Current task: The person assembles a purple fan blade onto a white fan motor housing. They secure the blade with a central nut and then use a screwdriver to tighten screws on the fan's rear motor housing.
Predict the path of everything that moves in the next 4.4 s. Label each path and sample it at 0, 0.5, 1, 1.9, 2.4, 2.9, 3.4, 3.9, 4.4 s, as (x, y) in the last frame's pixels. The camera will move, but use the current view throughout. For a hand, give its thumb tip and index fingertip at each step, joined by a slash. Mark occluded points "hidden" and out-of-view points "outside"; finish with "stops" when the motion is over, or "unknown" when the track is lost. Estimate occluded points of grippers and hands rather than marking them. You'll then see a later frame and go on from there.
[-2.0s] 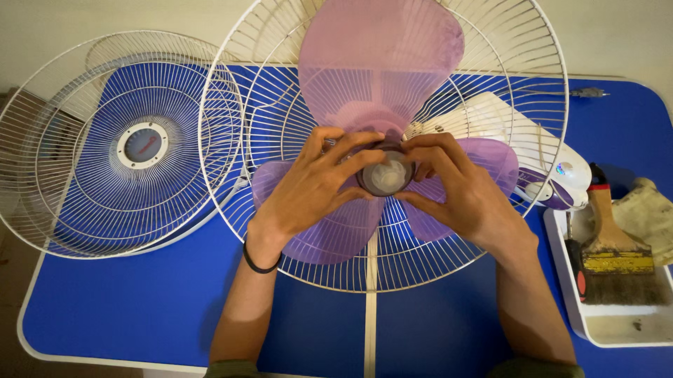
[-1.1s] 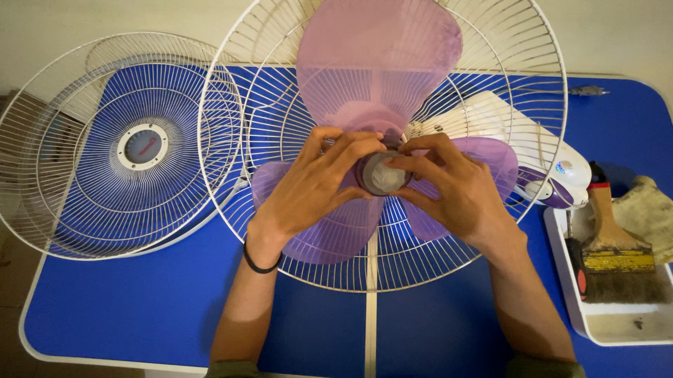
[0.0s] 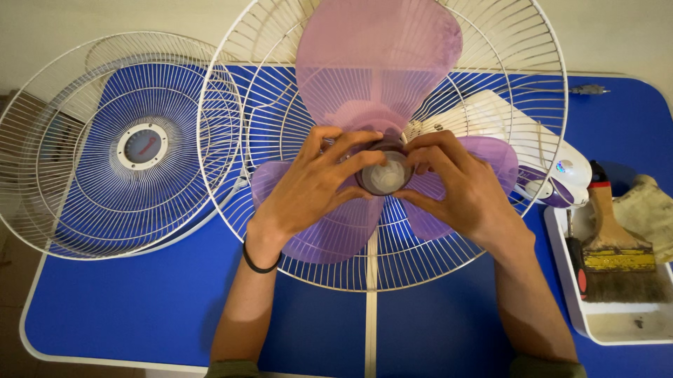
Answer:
right hand: (397, 197)/(407, 164) (397, 198)/(406, 164) (396, 199)/(400, 161) (400, 199)/(408, 171) (394, 200)/(402, 163) (392, 202)/(390, 162) (395, 205)/(394, 164) (395, 203)/(402, 167) (393, 202)/(397, 158)

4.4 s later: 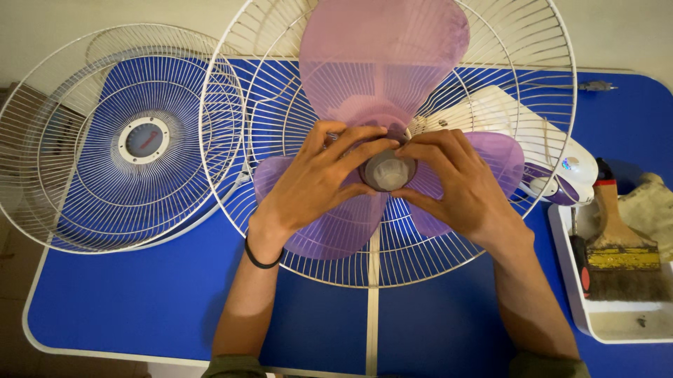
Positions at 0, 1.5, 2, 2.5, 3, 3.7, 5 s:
translucent white cap nut: (390, 172) (138, 273) (72, 276) (88, 277) (86, 285) (189, 226) (189, 226)
purple three-blade fan propeller: (386, 164) (356, 243) stops
left hand: (372, 198)/(391, 147) (207, 286)/(189, 252) (163, 277)/(139, 255) (163, 276)/(149, 254) (166, 295)/(151, 266) (163, 298)/(152, 281) (244, 287)/(241, 263)
right hand: (398, 199)/(402, 155) (215, 276)/(210, 240) (146, 308)/(148, 257) (152, 305)/(160, 254) (156, 314)/(162, 268) (159, 308)/(161, 280) (275, 309)/(265, 273)

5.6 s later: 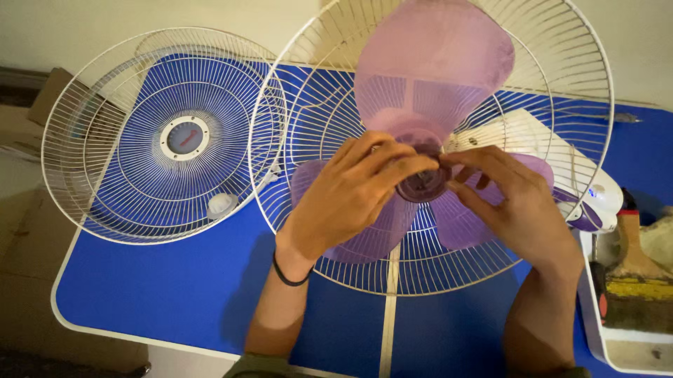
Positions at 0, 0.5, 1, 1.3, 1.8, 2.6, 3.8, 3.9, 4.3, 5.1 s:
purple three-blade fan propeller: (421, 176) (430, 165) (433, 164) (435, 165) (436, 164) (432, 167) stops
left hand: (403, 181)/(431, 158) (424, 200)/(451, 139) (425, 196)/(449, 127) (428, 197)/(452, 130) (440, 197)/(454, 139) (429, 170)/(404, 148) (432, 178)/(408, 154) (434, 178)/(406, 153) (435, 180)/(403, 151) (438, 182)/(402, 155)
right hand: (452, 191)/(447, 156) (448, 202)/(463, 130) (443, 197)/(459, 135) (442, 197)/(461, 135) (443, 198)/(461, 137) (441, 175)/(462, 141) (438, 179)/(460, 148) stops

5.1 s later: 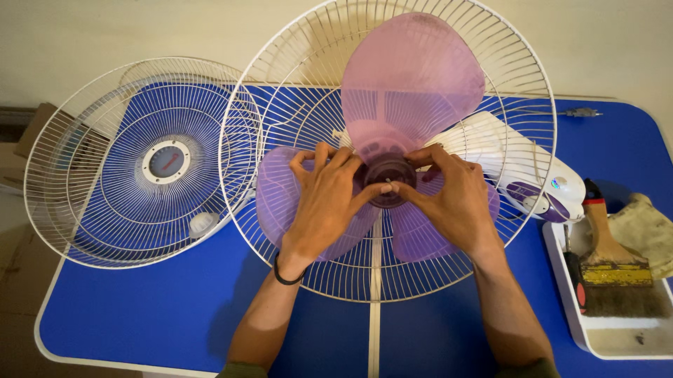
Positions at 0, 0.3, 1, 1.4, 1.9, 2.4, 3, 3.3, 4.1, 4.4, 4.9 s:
purple three-blade fan propeller: (389, 181) (388, 182) (388, 182) (389, 184) (390, 188) (388, 185) (376, 188) (348, 191) (169, 263) (129, 290) (110, 282)
left hand: (391, 191)/(359, 168) (393, 192)/(360, 173) (380, 180)/(361, 163) (381, 182)/(363, 165) (382, 188)/(359, 171) (377, 190)/(359, 160) (342, 209)/(324, 168) (217, 228)/(182, 198) outside/(41, 359) outside outside
right hand: (394, 188)/(411, 158) (393, 188)/(411, 158) (399, 182)/(412, 156) (402, 183)/(413, 162) (399, 187)/(412, 164) (400, 183)/(413, 165) (382, 187)/(395, 166) (346, 191)/(357, 169) (245, 246)/(252, 201) (257, 295)/(254, 285) (204, 332)/(196, 320)

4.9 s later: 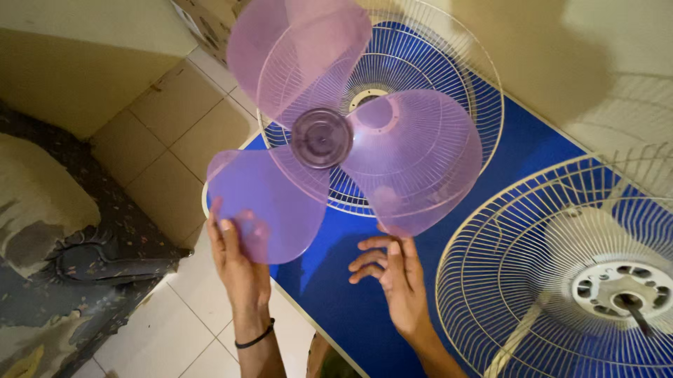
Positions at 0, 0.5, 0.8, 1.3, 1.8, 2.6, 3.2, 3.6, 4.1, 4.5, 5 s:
purple three-blade fan propeller: (322, 138) (352, 138) (355, 141) (348, 141) (361, 83) stops
left hand: (223, 222)/(217, 200) (262, 217)/(253, 195) (276, 219)/(260, 196) (298, 236)/(301, 236) (316, 244)/(319, 250) (364, 244)/(365, 242) (442, 255)/(444, 248) (557, 289)/(571, 271) (672, 267)/outside (654, 253)/outside (652, 251)/outside
right hand: (393, 245)/(379, 225) (341, 243)/(339, 234) (341, 239)/(327, 242) (346, 233)/(340, 235) (334, 247)/(335, 236) (365, 263)/(363, 250) (497, 290)/(496, 281) (607, 297)/(620, 293) (652, 266)/outside (649, 257)/outside (646, 254)/outside

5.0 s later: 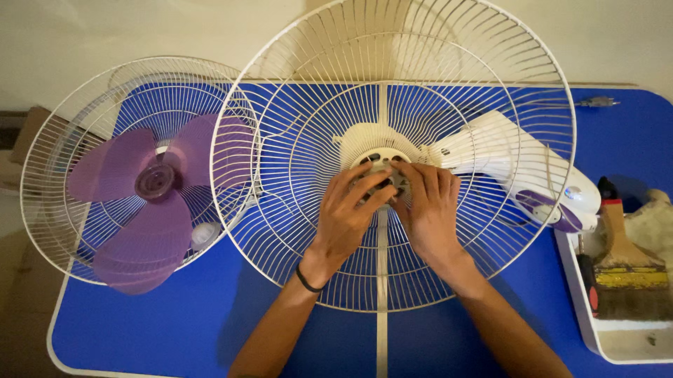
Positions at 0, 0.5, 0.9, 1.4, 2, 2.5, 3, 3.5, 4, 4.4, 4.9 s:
screwdriver with black and red handle: (586, 268) (586, 268) (586, 268) (586, 268) (586, 268) (591, 267) (594, 260) (603, 266) (584, 266) (571, 268) (489, 240)
left hand: (383, 196)/(394, 188) (391, 202)/(389, 188) (384, 205)/(392, 190) (433, 239)/(449, 223) (536, 278)/(564, 268) (584, 296)/(615, 294) (585, 298)/(616, 293) (588, 280)/(617, 258) (594, 259)/(597, 216) (560, 244)/(557, 237) (454, 216)/(458, 207)
right hand: (389, 197)/(397, 162) (392, 204)/(395, 163) (390, 203)/(394, 165) (415, 218)/(414, 190) (518, 277)/(524, 259) (586, 265)/(599, 253) (590, 266)/(597, 261) (603, 268)/(610, 262) (582, 280)/(590, 269) (564, 288)/(574, 262) (509, 267)/(510, 235)

